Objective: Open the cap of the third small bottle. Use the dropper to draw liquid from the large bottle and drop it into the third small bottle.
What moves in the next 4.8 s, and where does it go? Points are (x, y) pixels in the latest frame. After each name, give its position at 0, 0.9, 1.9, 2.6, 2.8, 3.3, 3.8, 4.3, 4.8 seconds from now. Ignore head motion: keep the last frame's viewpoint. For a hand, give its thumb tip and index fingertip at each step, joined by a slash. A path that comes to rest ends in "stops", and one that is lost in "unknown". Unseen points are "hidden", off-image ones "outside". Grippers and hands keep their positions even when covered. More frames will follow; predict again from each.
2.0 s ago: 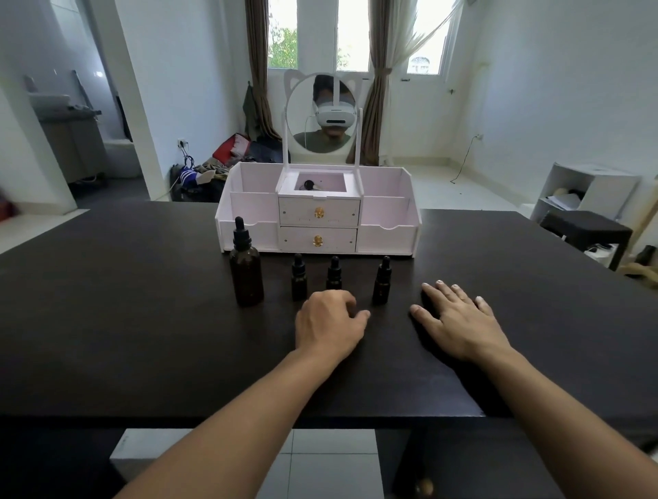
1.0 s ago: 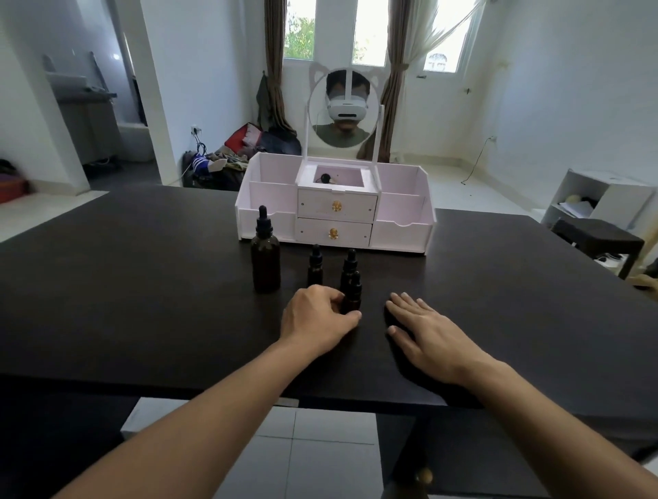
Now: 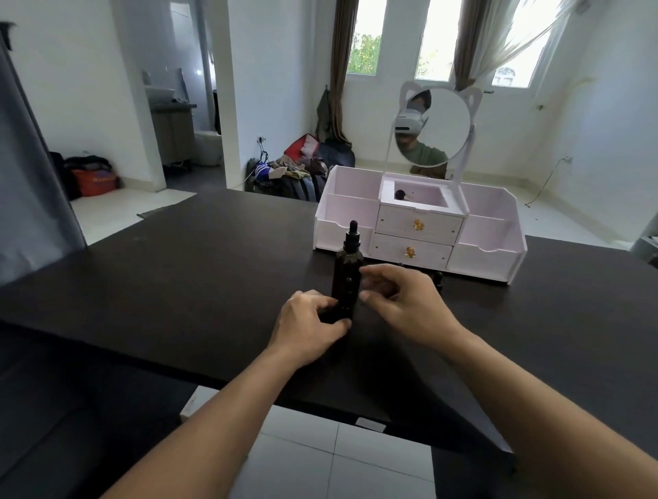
small black dropper cap: (347, 287) (348, 285) (355, 264) (378, 303) (376, 305) (374, 306) (368, 311) stops
right hand: (361, 295)/(358, 268) (357, 294)/(330, 282) (359, 274)/(337, 268) (372, 305)/(380, 296) (370, 307)/(379, 301) (368, 311)/(378, 303) (365, 241)/(375, 235) (351, 220)/(351, 224) (354, 217)/(350, 223)

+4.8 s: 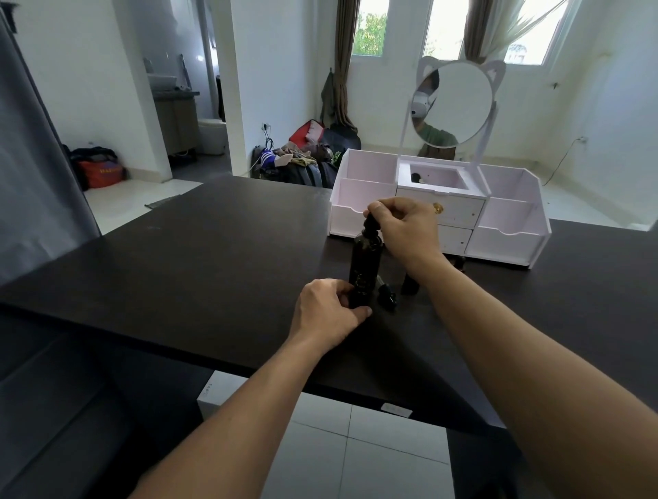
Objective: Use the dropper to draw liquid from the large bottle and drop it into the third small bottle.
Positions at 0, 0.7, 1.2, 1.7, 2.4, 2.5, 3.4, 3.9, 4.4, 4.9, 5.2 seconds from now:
large black dropper cap with glass pipette: (372, 222) (373, 209) (398, 149) (382, 207) (374, 219) (372, 217) (397, 155) (375, 200) (375, 208) (375, 207) (383, 176)
right hand: (372, 201)/(367, 208) (373, 194)/(368, 195) (404, 127)/(395, 133) (383, 187)/(376, 190) (374, 201)/(367, 201) (373, 199)/(366, 199) (401, 134)/(394, 138) (372, 181)/(367, 187) (375, 189)/(367, 195) (376, 188)/(371, 194) (387, 157)/(380, 161)

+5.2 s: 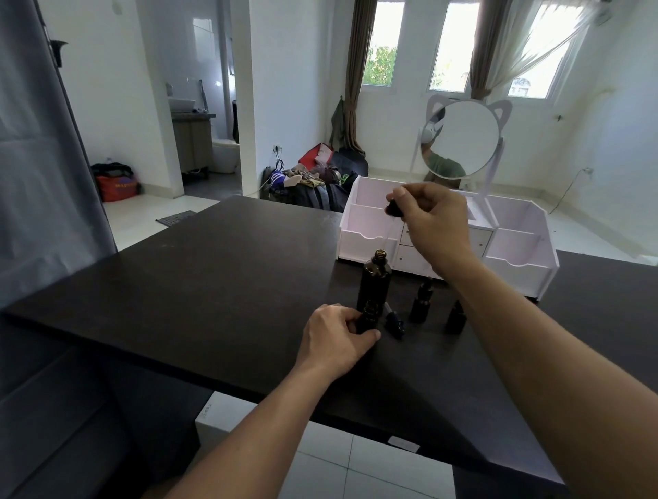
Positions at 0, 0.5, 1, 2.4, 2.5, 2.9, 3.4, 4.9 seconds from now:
large black dropper cap with glass pipette: (395, 208) (402, 205) (382, 244) (393, 213) (388, 224) (386, 239) (385, 242) (384, 248)
right hand: (398, 189)/(392, 193) (400, 183)/(398, 188) (379, 225)/(376, 228) (394, 193)/(386, 197) (390, 204)/(381, 208) (390, 220)/(379, 224) (387, 224)/(378, 226) (384, 230)/(376, 232)

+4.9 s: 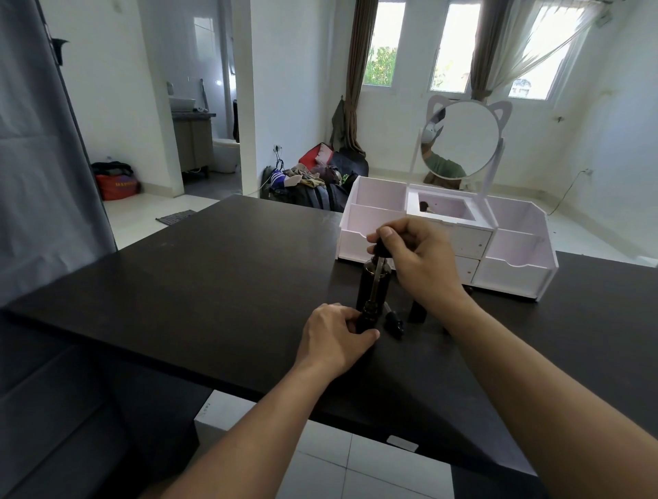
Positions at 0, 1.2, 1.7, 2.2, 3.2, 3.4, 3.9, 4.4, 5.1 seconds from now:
large black dropper cap with glass pipette: (383, 248) (397, 201) (384, 238) (384, 240) (389, 227) (386, 241) (383, 250) (384, 252) (405, 206)
right hand: (383, 230)/(375, 232) (402, 182)/(395, 182) (387, 222)/(379, 223) (387, 224)/(379, 225) (387, 206)/(386, 210) (383, 222)/(382, 224) (382, 232)/(377, 235) (383, 233)/(378, 236) (410, 186)/(404, 187)

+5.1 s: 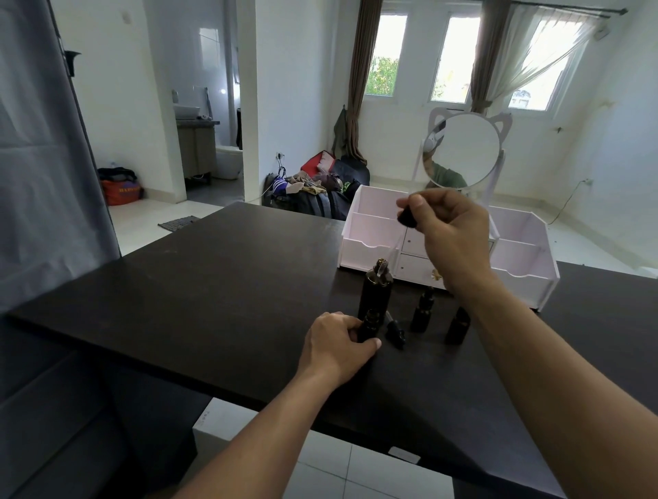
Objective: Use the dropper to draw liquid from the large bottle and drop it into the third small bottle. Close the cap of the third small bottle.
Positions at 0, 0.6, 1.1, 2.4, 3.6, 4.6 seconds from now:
small black dropper cap: (396, 334) (396, 334) (396, 334) (412, 303) (376, 304) (375, 306)
large black dropper cap with glass pipette: (408, 217) (388, 245) (382, 264) stops
right hand: (413, 197)/(408, 198) (385, 228)/(384, 229) (378, 249)/(382, 246) (414, 306)/(411, 298) (361, 312)/(368, 303) (373, 315)/(363, 298)

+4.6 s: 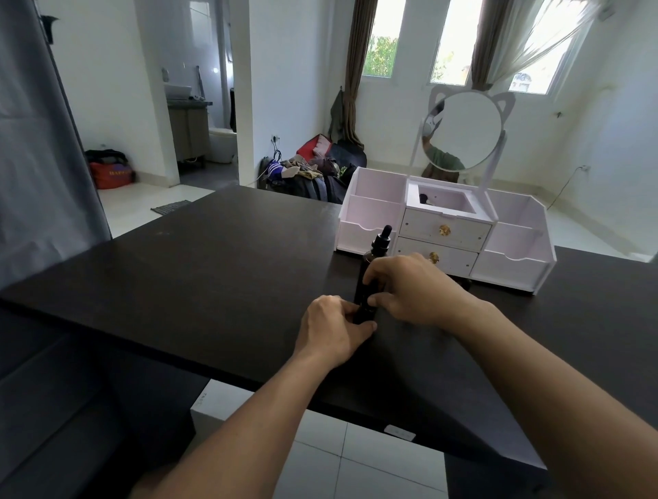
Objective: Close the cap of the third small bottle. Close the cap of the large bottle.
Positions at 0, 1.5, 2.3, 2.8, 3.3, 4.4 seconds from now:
small dark glass bottle: (364, 314) (365, 315) (365, 315) (367, 316) (379, 316) (505, 324)
small black dropper cap: (373, 288) (372, 291) (372, 292) (371, 295) (384, 296) (512, 304)
left hand: (375, 316)/(366, 310) (380, 320)/(362, 318) (379, 322)/(363, 321) (381, 324)/(365, 306) (391, 328)/(376, 316) (518, 331)/(488, 330)
right hand: (370, 297)/(361, 280) (368, 299)/(353, 256) (364, 301)/(361, 259) (400, 336)/(383, 311) (454, 383)/(436, 342) (542, 367)/(541, 334)

